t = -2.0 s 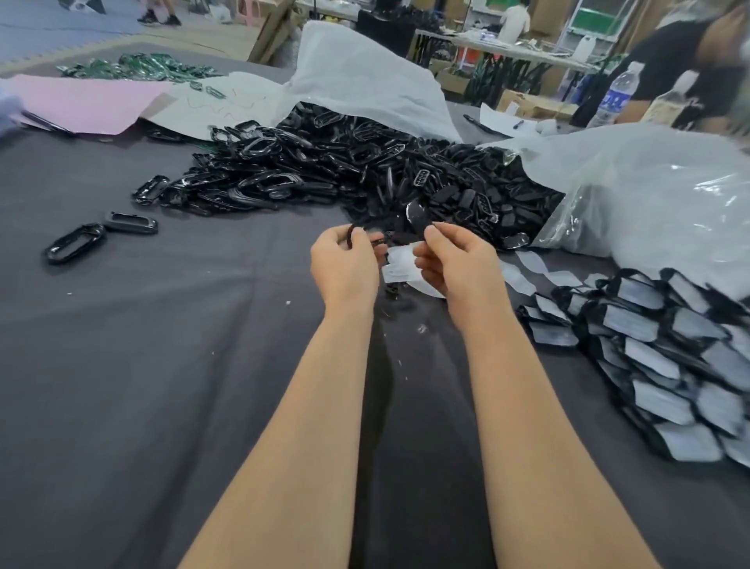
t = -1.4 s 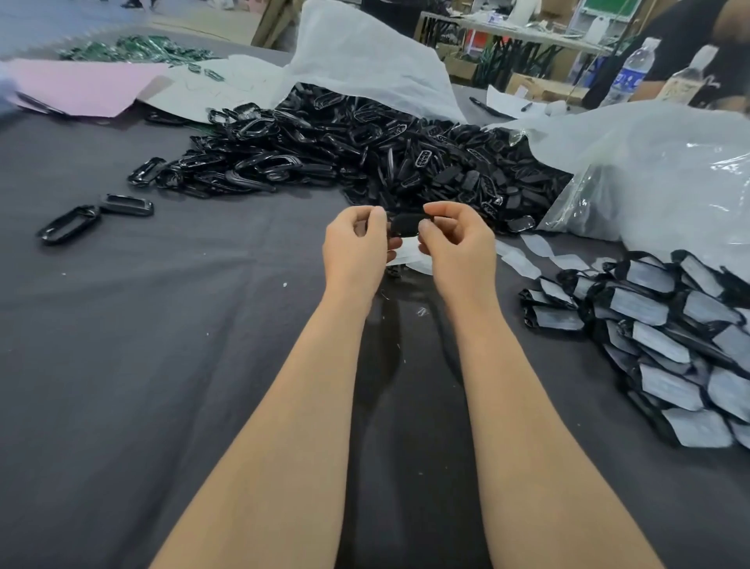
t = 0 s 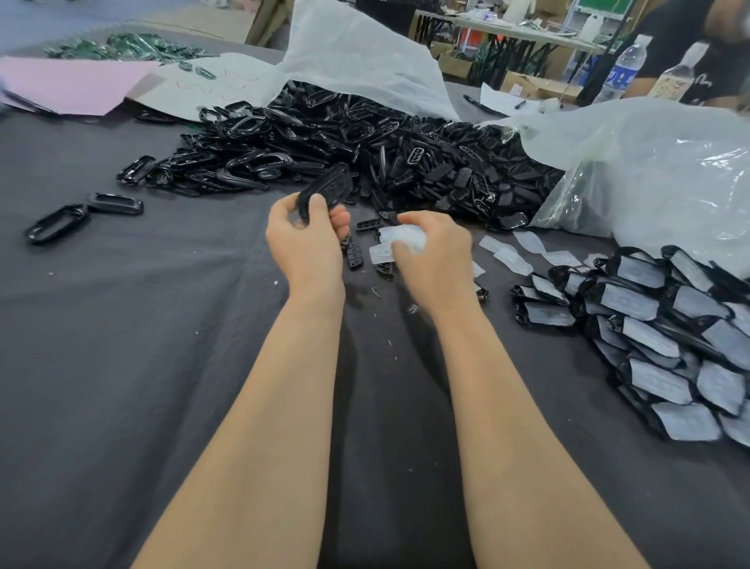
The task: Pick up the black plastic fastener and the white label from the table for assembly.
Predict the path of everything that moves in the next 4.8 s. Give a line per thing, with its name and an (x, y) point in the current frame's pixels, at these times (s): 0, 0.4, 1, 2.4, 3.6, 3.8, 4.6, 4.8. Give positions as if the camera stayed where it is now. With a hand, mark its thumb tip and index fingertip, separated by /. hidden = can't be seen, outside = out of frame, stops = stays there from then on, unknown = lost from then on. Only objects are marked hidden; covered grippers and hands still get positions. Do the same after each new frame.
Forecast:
black plastic oval fastener frame: (325, 191) (332, 195) (365, 204) (376, 208) (406, 213) stops
small black plastic insert: (329, 190) (337, 194) (370, 204) (382, 208) hidden hidden hidden hidden
translucent white label: (405, 238) (397, 235) (415, 216) (428, 216) (418, 211) (420, 213) (412, 218) (410, 218)
left hand: (311, 199)/(309, 194) (320, 202)/(318, 198) (349, 205)/(346, 198) (362, 207)/(359, 193) (401, 215)/(404, 202) (409, 216)/(409, 204) (394, 215)/(396, 206) (391, 210)/(394, 207)
right hand: (403, 237)/(402, 209) (413, 222)/(401, 221) (433, 214)/(428, 210) (430, 217)/(441, 184) (435, 207)/(435, 203) (439, 209)/(440, 203) (426, 213)/(431, 208) (424, 216)/(429, 209)

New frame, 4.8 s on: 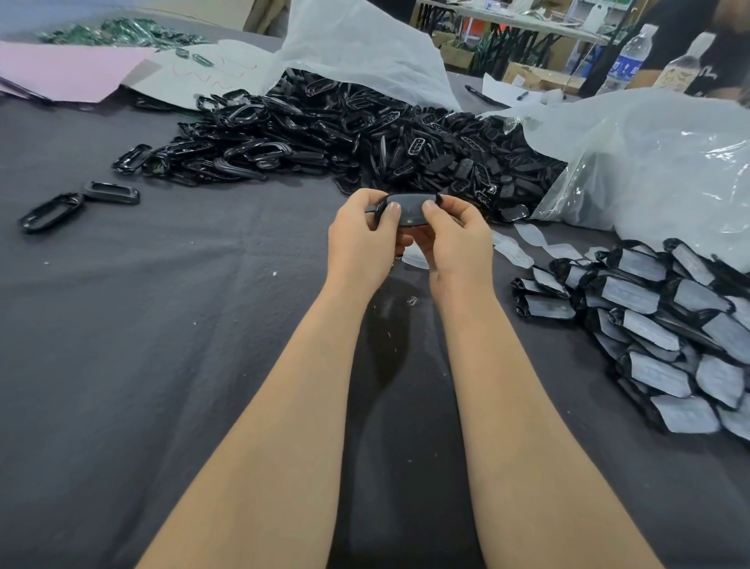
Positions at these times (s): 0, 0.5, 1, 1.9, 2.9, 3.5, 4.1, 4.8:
left hand: (391, 201)/(394, 197) (395, 202)/(394, 197) (396, 202)/(388, 193) (390, 217)/(394, 198) (393, 207)/(402, 208) (398, 214)/(399, 204) (389, 224)/(390, 200) (390, 215)/(389, 199)
right hand: (424, 208)/(430, 201) (425, 210)/(424, 206) (418, 209)/(420, 208) (427, 211)/(422, 213) (430, 210)/(421, 209) (427, 212)/(423, 214) (416, 223)/(420, 208) (419, 221)/(420, 213)

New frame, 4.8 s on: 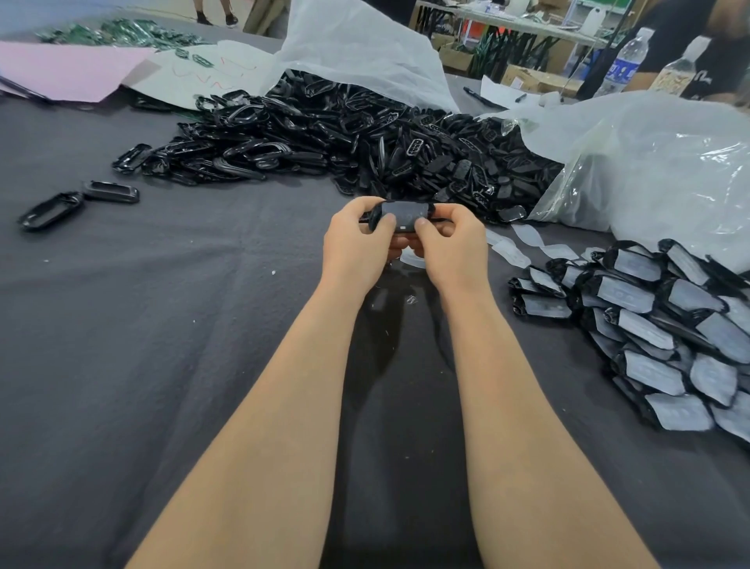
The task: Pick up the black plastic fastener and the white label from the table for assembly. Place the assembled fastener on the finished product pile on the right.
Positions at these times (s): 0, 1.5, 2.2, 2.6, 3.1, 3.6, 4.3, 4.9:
black plastic oval fastener frame: (111, 192) (111, 192) (111, 192) (159, 182) (216, 171) (291, 181) (380, 213) (392, 215)
small black plastic insert: hidden hidden hidden hidden hidden (348, 215) (392, 219) (397, 216)
left hand: (388, 215)/(387, 199) (628, 259)/(596, 238) (199, 166)/(196, 155) (73, 151)/(61, 140) (204, 154)/(202, 145) (280, 178)/(276, 168) (365, 210)/(376, 198) (385, 212)/(382, 201)
right hand: (417, 220)/(419, 213) (690, 289)/(706, 275) (236, 195)/(237, 186) (111, 215)/(111, 184) (236, 160)/(234, 174) (344, 215)/(352, 216) (404, 212)/(406, 209) (406, 210)/(420, 204)

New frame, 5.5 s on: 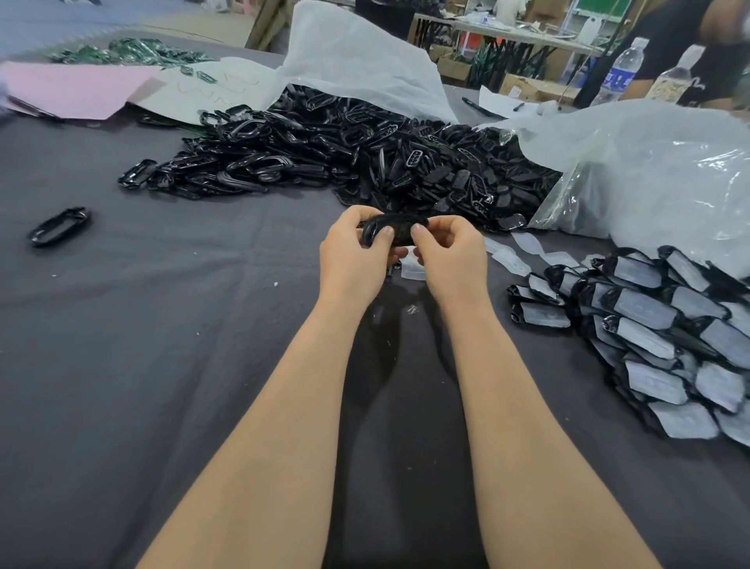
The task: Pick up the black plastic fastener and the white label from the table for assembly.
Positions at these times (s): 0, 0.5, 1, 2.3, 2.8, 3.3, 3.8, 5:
black plastic oval fastener frame: (394, 229) (388, 224) (378, 222) (407, 216) (406, 221) (409, 213) (402, 211) (396, 215)
small black plastic insert: (398, 230) (393, 225) (384, 221) (407, 218) (406, 222) (407, 215) (400, 214) (398, 217)
left hand: (384, 228)/(389, 218) (373, 220)/(379, 210) (365, 219)/(368, 209) (376, 223)/(393, 209) (389, 223)/(395, 208) (383, 216)/(398, 204) (381, 212)/(388, 206) (376, 215)/(385, 200)
right hand: (415, 225)/(419, 224) (424, 227)/(427, 219) (433, 237)/(431, 235) (423, 212)/(430, 204) (417, 215)/(420, 216) (418, 212)/(414, 210) (412, 209)/(418, 201) (415, 213)/(420, 211)

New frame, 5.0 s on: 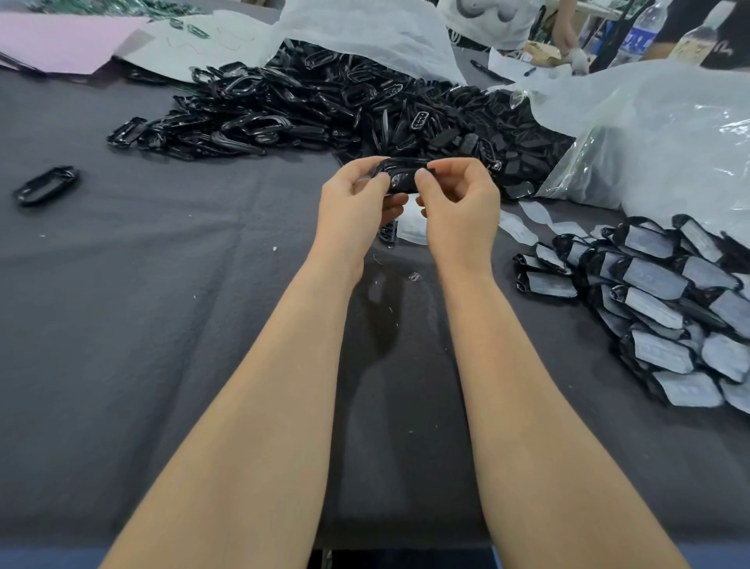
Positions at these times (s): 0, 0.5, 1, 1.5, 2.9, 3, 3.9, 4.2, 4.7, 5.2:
black plastic oval fastener frame: (401, 175) (405, 178) (398, 187) (389, 184) (386, 181) (385, 181) (385, 178) (362, 166) (369, 168) (396, 175)
small black plastic insert: (402, 178) (406, 180) (402, 188) (395, 185) (391, 183) (390, 182) (389, 178) (367, 165) (373, 167) hidden
translucent white label: hidden hidden hidden hidden (433, 188) (429, 186) (456, 179) (403, 235) (415, 225) (408, 185)
left hand: (379, 177)/(389, 160) (388, 175)/(395, 165) (382, 185)/(390, 169) (374, 187)/(377, 168) (355, 190)/(363, 166) (355, 190)/(365, 167) (362, 189)/(361, 166) (341, 181)/(339, 160) (349, 182)/(347, 162) (387, 183)/(390, 163)
right hand: (420, 175)/(426, 172) (419, 174)/(440, 169) (420, 188)/(430, 183) (458, 192)/(441, 179) (430, 204)/(445, 167) (433, 196)/(434, 175) (451, 180)/(455, 179) (409, 205)/(409, 214) (428, 204)/(422, 202) (425, 176)/(428, 174)

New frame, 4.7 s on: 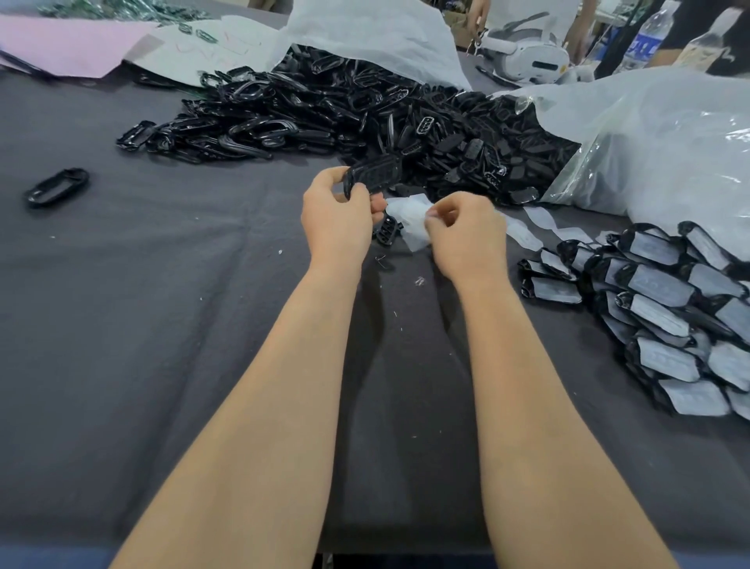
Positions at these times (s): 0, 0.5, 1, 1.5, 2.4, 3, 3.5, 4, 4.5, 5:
black plastic oval fastener frame: (373, 175) (400, 182) (415, 189) (416, 190) (404, 193) (404, 191) (413, 196) (397, 198) (408, 206) (414, 208)
translucent white label: (418, 231) (412, 192) (423, 189) (419, 190) (409, 192) (409, 190) (416, 196) (404, 198) (411, 207) (421, 208)
left hand: (353, 189)/(351, 169) (391, 190)/(393, 170) (403, 193)/(408, 175) (402, 188)/(403, 181) (391, 191)/(391, 182) (391, 198)/(394, 183) (394, 201)/(404, 188) (389, 186)/(382, 200) (397, 195)/(398, 202) (402, 195)/(404, 198)
right hand: (431, 211)/(426, 209) (428, 183)/(431, 181) (439, 181)/(442, 182) (433, 184)/(447, 177) (421, 192)/(419, 193) (420, 204)/(416, 196) (436, 193)/(432, 194) (416, 191)/(416, 192) (411, 193)/(423, 198) (436, 196)/(433, 207)

